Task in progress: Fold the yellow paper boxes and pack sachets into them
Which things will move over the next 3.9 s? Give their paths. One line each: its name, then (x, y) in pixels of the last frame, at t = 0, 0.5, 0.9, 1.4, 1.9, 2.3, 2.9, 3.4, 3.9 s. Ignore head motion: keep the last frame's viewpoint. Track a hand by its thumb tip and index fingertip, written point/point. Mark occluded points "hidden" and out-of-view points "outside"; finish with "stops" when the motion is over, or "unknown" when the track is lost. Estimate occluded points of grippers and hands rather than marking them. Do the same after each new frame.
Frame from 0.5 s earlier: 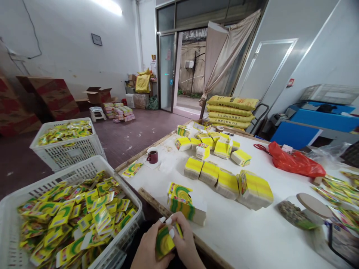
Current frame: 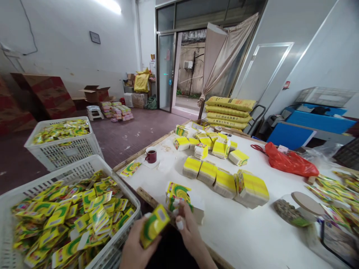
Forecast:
left hand: (155, 232)/(147, 218) (140, 225)/(128, 216) (148, 226)/(142, 216) (154, 230)/(150, 220) (157, 232)/(154, 222) (157, 232)/(154, 223) (158, 234)/(155, 225) (158, 192)/(155, 188) (176, 192)/(171, 184)
right hand: (178, 214)/(176, 202) (189, 201)/(186, 196) (188, 203)/(187, 197) (188, 203)/(190, 197) (188, 202)/(189, 197) (186, 205)/(190, 186) (199, 201)/(197, 192) (208, 197)/(209, 192) (198, 203)/(199, 196)

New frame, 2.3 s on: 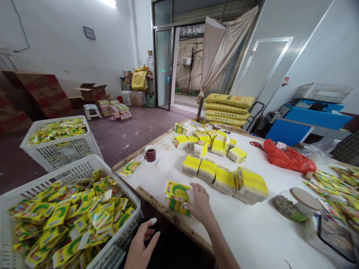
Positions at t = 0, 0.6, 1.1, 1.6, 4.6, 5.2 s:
yellow paper box: (181, 192) (183, 193) (182, 194) (183, 194) (123, 226) (162, 237)
left hand: (157, 231)/(155, 222) (158, 233)/(155, 224) (157, 191)/(155, 186) (176, 191)/(171, 182) (121, 219)/(132, 210) (155, 232)/(153, 227)
right hand: (186, 203)/(190, 184) (199, 199)/(197, 190) (208, 195)/(209, 189) (198, 201)/(199, 194) (131, 243)/(133, 231) (175, 244)/(170, 244)

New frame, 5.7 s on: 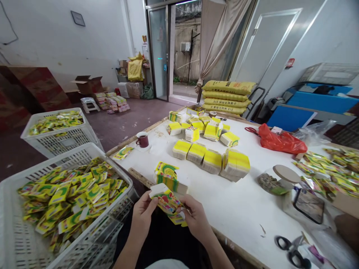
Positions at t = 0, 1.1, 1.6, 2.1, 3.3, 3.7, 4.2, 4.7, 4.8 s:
yellow paper box: (168, 201) (150, 213) (142, 215) (143, 216) hidden hidden hidden hidden hidden
yellow paper box: (169, 172) (169, 172) (169, 172) (169, 172) (169, 172) (168, 170) (168, 171) (132, 200) (129, 203)
left hand: (158, 197)/(159, 190) (152, 221)/(147, 205) unknown
right hand: (180, 208)/(173, 206) (150, 211)/(147, 202) (144, 218)/(142, 204) (154, 221)/(144, 216) (174, 178)/(178, 175) (175, 178)/(178, 174) (175, 181)/(176, 176) (153, 206)/(151, 203) (147, 212)/(148, 208)

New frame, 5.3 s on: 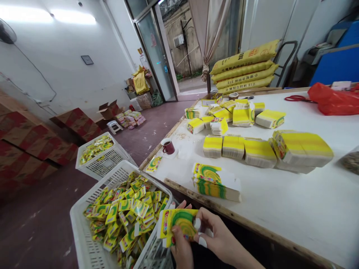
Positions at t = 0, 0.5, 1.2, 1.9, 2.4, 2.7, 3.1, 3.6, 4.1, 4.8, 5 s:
yellow paper box: (179, 225) (184, 219) (192, 229) (193, 234) (197, 234) (197, 232) (153, 212) hidden hidden hidden hidden
yellow paper box: (210, 174) (210, 174) (210, 174) (210, 174) (210, 174) (210, 174) (210, 174) (209, 171) (203, 176) (205, 175) (206, 174)
left hand: (178, 221)/(184, 215) (174, 223)/(182, 218) (205, 244)/(192, 218) (202, 240)/(191, 218) (204, 244)/(193, 216) (205, 245)/(192, 214) (162, 219)/(137, 213) (177, 222)/(167, 212) (184, 226)/(178, 215) (191, 228)/(187, 216) (193, 229)/(188, 218)
right hand: (194, 240)/(200, 230) (192, 233)/(195, 224) (200, 223)/(200, 200) (201, 239)/(184, 218) (207, 247)/(197, 239) (202, 245)/(191, 217) (210, 193)/(208, 184) (216, 182)/(221, 174) (210, 189)/(206, 168) (216, 185)/(217, 179) (218, 183)/(219, 176)

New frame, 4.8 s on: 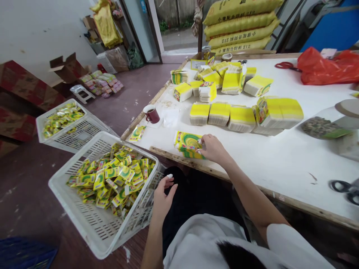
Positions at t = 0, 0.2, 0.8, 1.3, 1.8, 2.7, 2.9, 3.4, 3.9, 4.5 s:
yellow paper box: (190, 140) (191, 139) (164, 189) (162, 186) (176, 194) (180, 187) (181, 186) (181, 191) (137, 169) hidden
left hand: (175, 184)/(171, 176) (177, 185)/(173, 177) (154, 187)/(167, 179) (147, 192)/(165, 183) (182, 206)/(175, 176) (190, 196)/(186, 186) (186, 191)/(179, 177) (185, 197)/(181, 182) (156, 179)/(132, 179) (169, 182)/(161, 176)
right hand: (199, 150)/(200, 144) (201, 148)/(203, 141) (178, 203)/(180, 195) (177, 201)/(173, 187) (187, 186)/(183, 191) (181, 195)/(171, 177) (187, 187)/(172, 178) (188, 197)/(180, 192) (200, 150)/(200, 145) (199, 147)/(201, 142)

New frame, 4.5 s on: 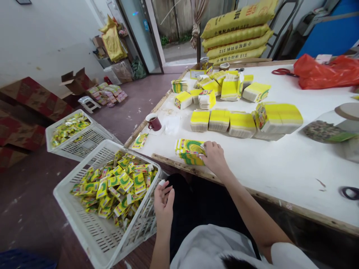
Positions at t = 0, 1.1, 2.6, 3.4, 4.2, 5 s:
yellow paper box: (191, 146) (166, 192) (183, 196) (157, 182) hidden hidden
yellow paper box: hidden (189, 147) (189, 147) (189, 147) (163, 195) (179, 192)
left hand: (171, 190)/(164, 184) (159, 194)/(167, 187) (187, 200)/(175, 184) (166, 190)/(147, 184) (156, 194)/(171, 185) (159, 209)/(163, 180)
right hand: (201, 153)/(203, 148) (180, 204)/(179, 194) (188, 195)/(175, 186) (191, 177)/(188, 166) (183, 198)/(182, 194) (189, 189)/(181, 194)

